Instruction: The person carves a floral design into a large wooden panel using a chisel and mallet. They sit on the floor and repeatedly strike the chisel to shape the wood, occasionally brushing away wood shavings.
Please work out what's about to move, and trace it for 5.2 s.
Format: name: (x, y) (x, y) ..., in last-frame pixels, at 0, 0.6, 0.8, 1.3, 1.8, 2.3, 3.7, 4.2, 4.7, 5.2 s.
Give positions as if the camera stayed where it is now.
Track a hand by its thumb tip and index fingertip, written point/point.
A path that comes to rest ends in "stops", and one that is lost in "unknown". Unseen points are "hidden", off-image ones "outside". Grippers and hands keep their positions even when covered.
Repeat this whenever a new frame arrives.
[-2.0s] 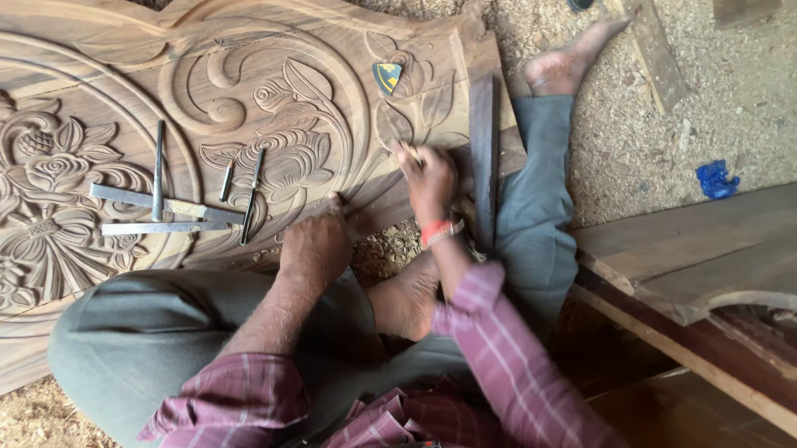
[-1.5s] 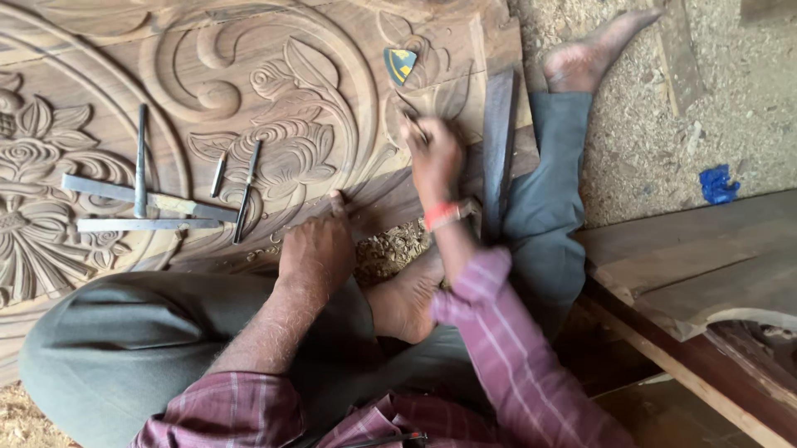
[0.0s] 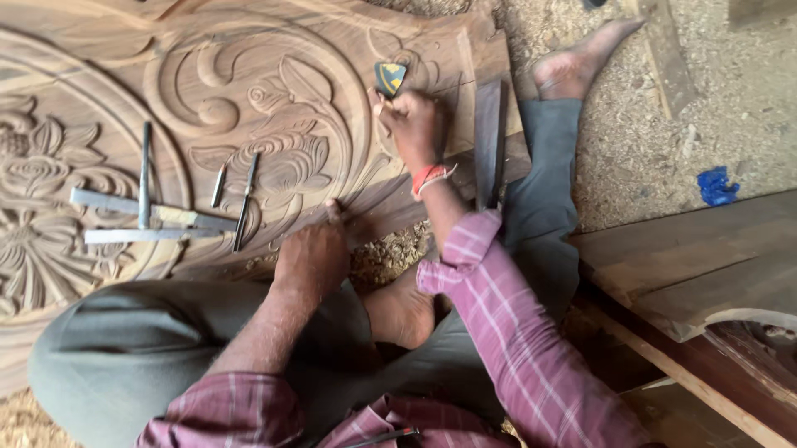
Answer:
folded reddish-brown sandpaper: (384, 103) (402, 117) (405, 123) (406, 109) (409, 110) (400, 104) (404, 156) (415, 153) (391, 182) (405, 180)
left hand: (328, 242)/(325, 200) (328, 239)/(327, 200) (329, 243)/(328, 202) (331, 242)/(329, 203) (330, 242)/(330, 211) (329, 239)/(328, 223) (320, 215)/(321, 218) (326, 220)/(323, 219) (327, 222)/(325, 219) (354, 211)/(351, 197)
right hand: (381, 114)/(389, 127) (391, 123)/(405, 135) (395, 127)/(412, 139) (393, 114)/(408, 118) (402, 119)/(417, 127) (395, 116)/(412, 131) (390, 164)/(400, 173) (395, 159)/(406, 172) (383, 177)/(394, 181) (415, 179)/(414, 176)

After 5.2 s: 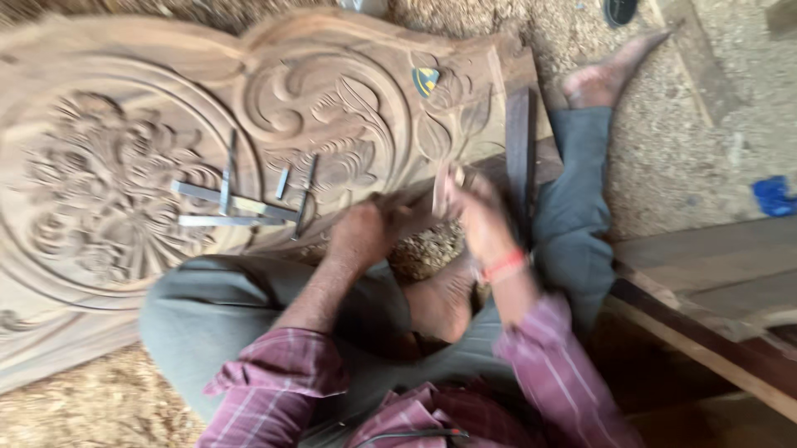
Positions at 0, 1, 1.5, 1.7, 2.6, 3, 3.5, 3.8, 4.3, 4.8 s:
folded reddish-brown sandpaper: (442, 189) (411, 190) (396, 190) (376, 206) (400, 181) (410, 171) hidden hidden hidden hidden
left hand: (395, 218)/(393, 206) (360, 211)/(359, 200) (376, 218)/(382, 199) (360, 229)/(360, 211) (385, 211)/(389, 189) (399, 205)/(399, 189) (396, 200)/(398, 175) (378, 222)/(384, 203) (378, 224)/(384, 207) (379, 224)/(387, 201)
right hand: (452, 187)/(451, 186) (453, 202)/(444, 201) (444, 209)/(436, 208) (442, 210)/(434, 209) (449, 210)/(440, 208) (444, 210)/(435, 209) stops

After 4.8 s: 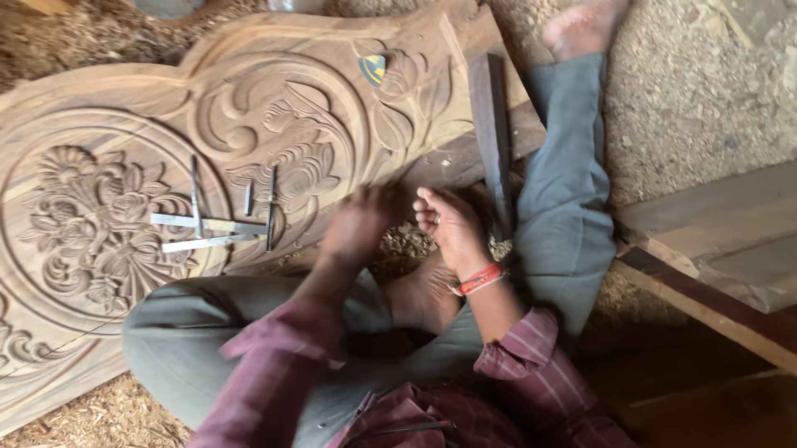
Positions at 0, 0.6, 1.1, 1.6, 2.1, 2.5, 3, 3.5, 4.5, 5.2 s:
folded reddish-brown sandpaper: hidden (400, 162) (391, 185) (382, 209) (373, 233) (395, 247) (421, 244) (411, 214) (379, 174) hidden
blue and yellow triangular sanding piece: (372, 68) (372, 68) (372, 68) (372, 68) (372, 68) (372, 68) (372, 68) (372, 68) (372, 68) (392, 64)
dark wooden stick mallet: (491, 142) (491, 142) (491, 142) (491, 142) (491, 142) (491, 142) (491, 142) (481, 138) (471, 134) (471, 134)
left hand: (373, 219)/(379, 195) (392, 197)/(396, 178) (391, 200)/(395, 180) (384, 204)/(382, 191) (376, 245)/(375, 249) (393, 256)/(393, 261) (417, 252)/(416, 258) (406, 221)/(410, 224) (378, 179)/(382, 174) (391, 215)/(390, 216)
right hand: (434, 196)/(426, 196) (438, 194)/(433, 194) (439, 194)/(433, 193) (435, 189)/(430, 188) (517, 104)/(539, 80) (517, 87)/(529, 87) (546, 99)/(561, 104) (492, 116)/(531, 95) (394, 108)/(414, 74) (400, 72)/(416, 43)

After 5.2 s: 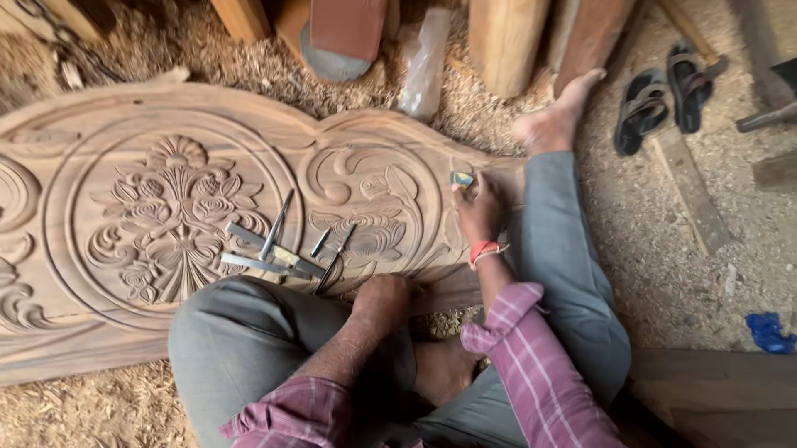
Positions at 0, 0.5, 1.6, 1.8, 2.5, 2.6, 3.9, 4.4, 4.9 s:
folded reddish-brown sandpaper: hidden hidden hidden hidden hidden hidden (382, 238) (396, 251) (396, 251)
blue and yellow triangular sanding piece: (462, 180) (424, 220) (420, 208) (427, 224) (420, 213) (421, 213) (449, 258) hidden hidden
left hand: (398, 293)/(396, 293) (394, 285)/(391, 283) (403, 293)/(400, 291) (403, 288)/(400, 284) (404, 289)/(400, 287) (402, 285)/(399, 284) (387, 226)/(379, 225) (430, 241)/(417, 234) (426, 294)/(422, 291)
right hand: (454, 183)/(474, 169) (424, 224)/(432, 227) (426, 216)/(431, 216) (426, 225)/(433, 226) (423, 214)/(430, 216) (419, 209)/(425, 209) (448, 244)/(447, 241) (442, 243)/(439, 235) (442, 248)/(440, 242)

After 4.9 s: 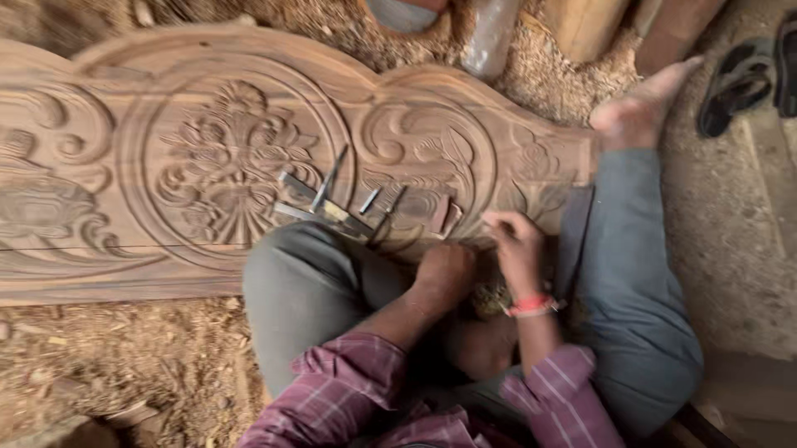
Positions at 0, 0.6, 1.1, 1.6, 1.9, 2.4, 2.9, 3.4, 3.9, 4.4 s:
short small metal chisel: (370, 200) (392, 174) (447, 151) (527, 189) (521, 193) (476, 142) (477, 140) (485, 151) (483, 155) (505, 189)
left hand: (464, 266)/(460, 263) (481, 272)/(477, 264) (478, 242)/(469, 232) (441, 225)/(430, 218) (459, 274)/(453, 277) (459, 299)/(453, 301) (483, 294)/(478, 291) (478, 294)/(479, 286) (478, 292)/(475, 286) (459, 297)/(453, 299)
right hand: (488, 220)/(486, 214) (389, 203)/(388, 203) (452, 167)/(453, 148) (516, 192)/(514, 187) (511, 197)/(506, 195) (469, 145)/(466, 142) (469, 133)/(468, 136) (478, 145)/(476, 151) (478, 153)/(475, 155) (502, 191)/(500, 187)

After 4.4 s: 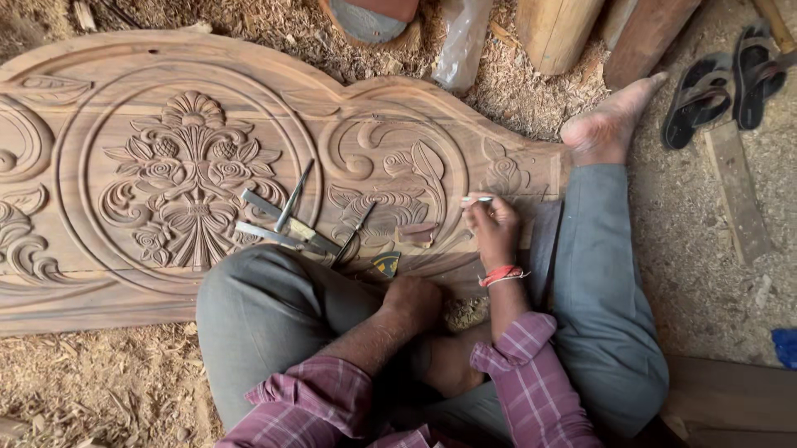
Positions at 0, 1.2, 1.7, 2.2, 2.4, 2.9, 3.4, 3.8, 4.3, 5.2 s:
dark wooden stick mallet: (543, 251) (543, 251) (543, 251) (543, 251) (543, 251) (543, 251) (543, 251) (543, 251) (543, 251) (529, 237)
short small metal chisel: (478, 200) (476, 197) (476, 198) (476, 197) (476, 197) (478, 194) (445, 199) (386, 190) (331, 212) (331, 212)
left hand: (435, 305)/(428, 308) (449, 247)/(429, 198) (454, 251)/(432, 205) (447, 255)/(431, 214) (445, 248)/(432, 215) (442, 248)/(433, 214) (446, 246)/(438, 232) (462, 246)/(456, 235) (459, 230)/(455, 222) (417, 239)/(389, 223)
right hand: (476, 200)/(474, 196) (472, 192)/(472, 189) (472, 192)/(471, 188) (472, 193)/(472, 190) (472, 192)/(472, 189) (475, 188)/(474, 186) (443, 188)/(446, 179) (394, 182)/(402, 179) (469, 211)/(470, 202) (496, 244)/(545, 227)

